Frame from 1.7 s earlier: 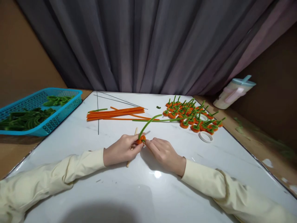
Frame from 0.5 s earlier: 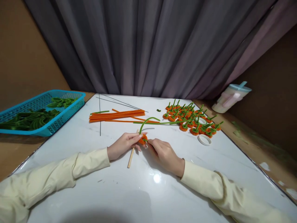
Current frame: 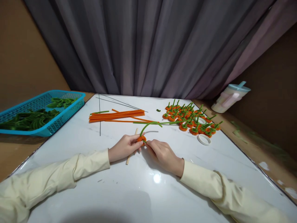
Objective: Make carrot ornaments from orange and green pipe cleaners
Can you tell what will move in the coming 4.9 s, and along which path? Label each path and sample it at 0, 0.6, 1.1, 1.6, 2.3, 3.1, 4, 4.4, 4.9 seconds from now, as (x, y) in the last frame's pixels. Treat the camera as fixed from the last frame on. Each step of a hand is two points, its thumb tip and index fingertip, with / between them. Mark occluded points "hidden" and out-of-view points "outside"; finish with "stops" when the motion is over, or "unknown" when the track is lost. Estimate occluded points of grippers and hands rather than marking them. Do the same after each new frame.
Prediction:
left hand: (144, 142)/(146, 144) (141, 145)/(148, 140) (143, 141)/(146, 146) (145, 139)/(145, 149) (143, 137)/(143, 138) stops
right hand: (149, 147)/(147, 149) (147, 150)/(145, 151) (144, 147)/(143, 138) (147, 145)/(143, 141) (150, 141)/(145, 137) (151, 143)/(144, 140) (154, 142)/(148, 141) (153, 142)/(147, 143) (149, 143)/(145, 141)

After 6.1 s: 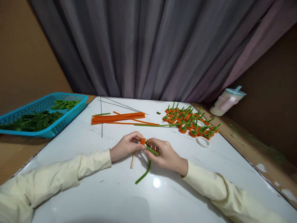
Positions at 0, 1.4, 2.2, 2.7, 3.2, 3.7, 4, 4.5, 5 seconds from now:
orange pipe cleaner ornament with green stem: (143, 142) (147, 149) (142, 143) (144, 144) (143, 144) (143, 148) (147, 139) stops
left hand: (146, 146)/(144, 143) (141, 133)/(144, 137) (144, 139)/(146, 141) (145, 139)/(145, 143) (146, 139)/(143, 142) (145, 142)/(144, 144) (145, 140)/(147, 136) (143, 142)/(146, 137) (142, 143)/(146, 138)
right hand: (147, 149)/(147, 148) (153, 143)/(151, 142) (151, 153)/(147, 146) (150, 148)/(146, 146) (149, 147)/(145, 150) (146, 149)/(146, 152) (149, 141)/(150, 148) (147, 143)/(147, 149) (146, 142)/(147, 149)

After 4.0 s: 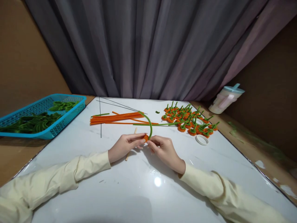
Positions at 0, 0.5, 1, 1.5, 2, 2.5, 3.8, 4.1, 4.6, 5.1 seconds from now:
orange pipe cleaner ornament with green stem: (146, 138) (144, 139) (144, 139) (144, 142) (143, 144) (144, 145) (146, 144) (147, 144) (140, 139) (141, 143)
left hand: (144, 139)/(146, 135) (142, 141)/(145, 137) (141, 142)/(145, 137) (146, 144)/(148, 140) (141, 148)/(146, 145) (141, 150)/(147, 149) (142, 149)/(151, 140) (143, 149)/(151, 140) (142, 134)/(144, 136) (143, 136)/(140, 136)
right hand: (148, 140)/(149, 147) (146, 142)/(146, 148) (145, 141)/(146, 148) (149, 146)/(145, 151) (144, 146)/(148, 153) (145, 148)/(148, 152) (145, 150)/(149, 151) (146, 149)/(148, 150) (151, 136)/(151, 141) (147, 142)/(144, 140)

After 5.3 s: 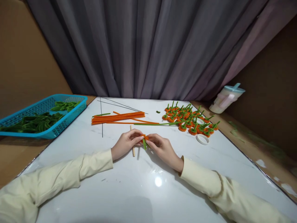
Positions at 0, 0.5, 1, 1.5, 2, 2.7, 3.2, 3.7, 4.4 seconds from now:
orange pipe cleaner ornament with green stem: (144, 140) (145, 142) (144, 143) (144, 143) (145, 142) (143, 143) (142, 145) (143, 149) (143, 150)
left hand: (144, 137)/(143, 136) (144, 139)/(145, 140) (144, 139)/(142, 137) (144, 141)/(144, 139) (144, 144)/(145, 141) (147, 144)/(151, 141) (137, 144)/(148, 138) (137, 150)/(150, 140) (143, 145)/(142, 145)
right hand: (147, 141)/(146, 139) (146, 141)/(146, 143) (147, 142)/(143, 141) (147, 141)/(145, 142) (147, 144)/(144, 142) (153, 150)/(146, 147) (150, 149)/(147, 142) (150, 151)/(145, 150) (150, 154)/(145, 153)

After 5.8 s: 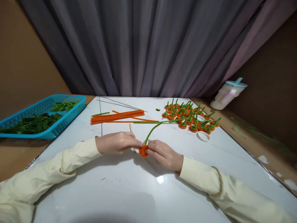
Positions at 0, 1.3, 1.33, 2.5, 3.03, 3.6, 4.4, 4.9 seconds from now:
orange pipe cleaner ornament with green stem: (143, 151) (144, 143) (144, 143) (142, 150) (143, 152) (142, 150) (140, 151) (140, 142)
left hand: (134, 146)/(145, 150) (134, 143)/(143, 144) (135, 143)/(143, 144) (137, 150)/(143, 150) (137, 151)/(142, 152) (142, 162)/(148, 146) (142, 161)/(143, 150) (143, 149)/(142, 139)
right hand: (152, 154)/(144, 154) (152, 147)/(148, 143) (152, 147)/(148, 143) (148, 151)/(144, 154) (147, 153)/(143, 155) (147, 153)/(145, 154) (146, 158)/(142, 158) (145, 144)/(146, 139)

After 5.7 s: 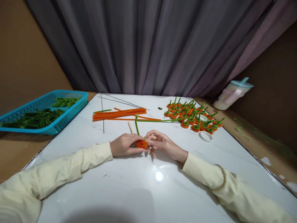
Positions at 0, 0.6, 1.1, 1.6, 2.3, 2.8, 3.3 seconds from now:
left hand: (144, 151)/(145, 141) (143, 140)/(144, 139) (145, 140)/(143, 142) (143, 141)/(144, 142) (143, 139)/(143, 139) (143, 140)/(144, 141) (143, 137)/(143, 138)

